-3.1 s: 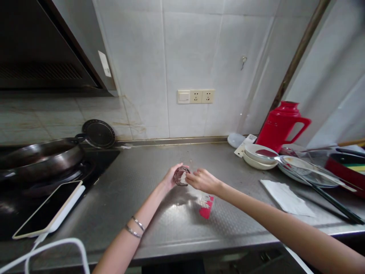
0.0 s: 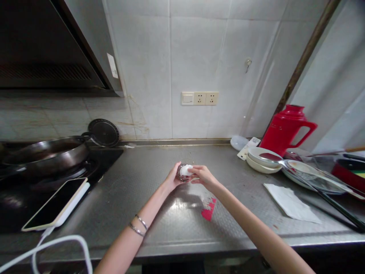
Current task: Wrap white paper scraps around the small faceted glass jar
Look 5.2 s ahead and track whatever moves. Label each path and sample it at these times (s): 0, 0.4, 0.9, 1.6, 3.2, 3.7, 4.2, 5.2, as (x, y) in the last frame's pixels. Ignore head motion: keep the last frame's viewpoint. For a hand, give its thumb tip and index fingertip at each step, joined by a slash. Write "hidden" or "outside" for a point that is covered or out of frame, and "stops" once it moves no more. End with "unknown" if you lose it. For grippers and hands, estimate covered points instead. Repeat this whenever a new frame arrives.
small white paper scrap: (185, 170) (199, 154) (176, 166) (189, 165) (180, 168) (178, 168) (186, 165) (183, 173)
left hand: (181, 162)/(186, 167) (182, 164)/(191, 168) (181, 163)/(190, 177) (181, 165)/(190, 173) unknown
right hand: (188, 170)/(186, 172) (202, 157)/(199, 158) (185, 174)/(175, 171) (199, 175)/(187, 171) (191, 177)/(180, 172) (187, 178)/(176, 174) (193, 177)/(184, 172) (191, 186)/(178, 174)

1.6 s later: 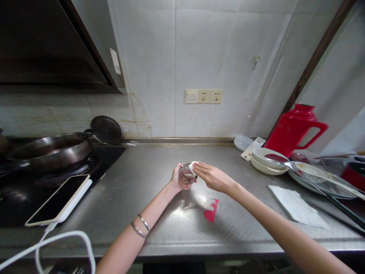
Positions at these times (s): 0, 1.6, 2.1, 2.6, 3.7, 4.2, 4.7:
small faceted glass jar: (188, 174) hidden (188, 181) (187, 176) (182, 169) (188, 169) (188, 179)
small white paper scrap: (193, 165) (184, 167) (181, 168) (189, 165) (187, 173) (179, 174) (185, 164)
right hand: (203, 175)/(191, 171) (194, 178)/(184, 172) (190, 178)/(179, 174) (197, 177)/(188, 172) (194, 186)/(181, 173) (187, 185)/(177, 178) (193, 180)/(183, 174)

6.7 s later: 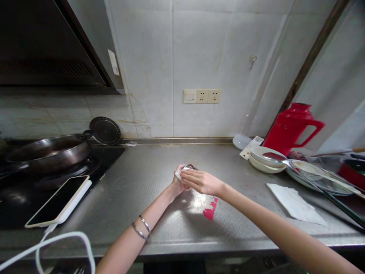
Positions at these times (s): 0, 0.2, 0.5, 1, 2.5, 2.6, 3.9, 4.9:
small faceted glass jar: hidden hidden (190, 184) (190, 177) (182, 170) (184, 171) (188, 171) (183, 167)
small white paper scrap: (179, 174) (183, 164) (182, 169) (189, 165) (183, 164) (191, 152) (194, 164) (191, 159)
right hand: (189, 185)/(180, 181) (192, 176)/(183, 170) (191, 180)/(183, 177) (199, 176)/(189, 174) (190, 163)/(183, 160) (196, 156)/(191, 153) (191, 166)/(190, 164) (194, 156)/(190, 159)

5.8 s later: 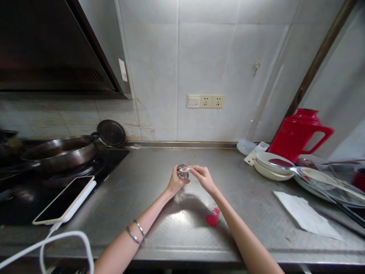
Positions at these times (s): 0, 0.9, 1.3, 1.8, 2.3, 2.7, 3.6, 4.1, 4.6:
small white paper scrap: (185, 168) (183, 168) (185, 168) (193, 162) (188, 167) (191, 166) (195, 164) (188, 171) (193, 168)
left hand: (189, 180)/(183, 168) (196, 184)/(189, 170) (197, 182)/(190, 172) (195, 181)/(187, 168) (196, 183)/(189, 169) (194, 179)/(186, 170) (195, 179)/(188, 173) (195, 177)/(191, 175) (198, 183)/(191, 172)
right hand: (191, 168)/(186, 171) (189, 170)/(183, 169) (191, 168)/(186, 170) (198, 159)/(193, 162) (192, 168)/(186, 168) (196, 164)/(192, 167) (199, 167)/(195, 166) (192, 176)/(187, 174) (197, 169)/(193, 167)

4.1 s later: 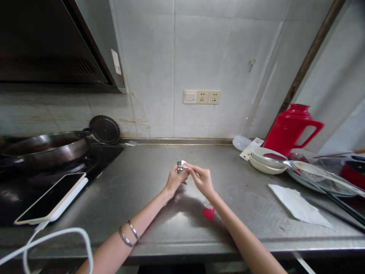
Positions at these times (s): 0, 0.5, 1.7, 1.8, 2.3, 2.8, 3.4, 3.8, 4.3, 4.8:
small faceted glass jar: (181, 167) (185, 168) (183, 171) (183, 172) (185, 176) (185, 177) (186, 177) (184, 174) (181, 176) (183, 173)
left hand: (191, 171)/(187, 169) (195, 176)/(187, 166) (192, 183)/(185, 163) (192, 184)/(184, 164) (194, 188)/(185, 167) (194, 186)/(185, 168) (195, 187)/(186, 169) (195, 184)/(184, 168) (192, 185)/(184, 170) (193, 181)/(183, 169)
right hand: (189, 169)/(183, 167) (194, 162)/(189, 161) (191, 162)/(185, 164) (191, 163)/(186, 165) (188, 165)/(184, 170) (189, 171)/(182, 171) (189, 169)/(182, 168) (194, 163)/(188, 162) (184, 178)/(177, 177) (193, 165)/(188, 162)

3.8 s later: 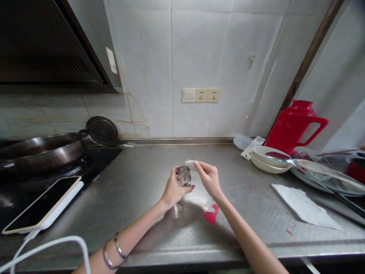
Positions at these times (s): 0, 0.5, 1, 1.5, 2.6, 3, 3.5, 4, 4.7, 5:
small faceted glass jar: (183, 176) (180, 178) (182, 175) (177, 171) (185, 174) (183, 176) (184, 179) (181, 176) (183, 178) (185, 179)
small white paper scrap: (190, 164) (182, 171) (188, 163) (183, 171) (189, 164) (187, 165) (185, 165) (187, 166) (185, 171) (186, 167)
left hand: (195, 186)/(183, 170) (193, 187)/(183, 171) (193, 184)/(182, 170) (189, 178)/(179, 168) (194, 189)/(178, 161) (193, 188)/(183, 166) (191, 191)/(183, 167) (189, 187)/(180, 167) (191, 189)/(182, 168) (193, 192)/(185, 168)
right hand: (194, 164)/(187, 164) (184, 181)/(176, 180) (193, 166)/(188, 164) (190, 171)/(183, 171) (185, 172)/(182, 168) (187, 166)/(183, 171) (190, 167)/(184, 169) (191, 166)/(185, 171) (191, 167)/(185, 170) (189, 167)/(184, 168)

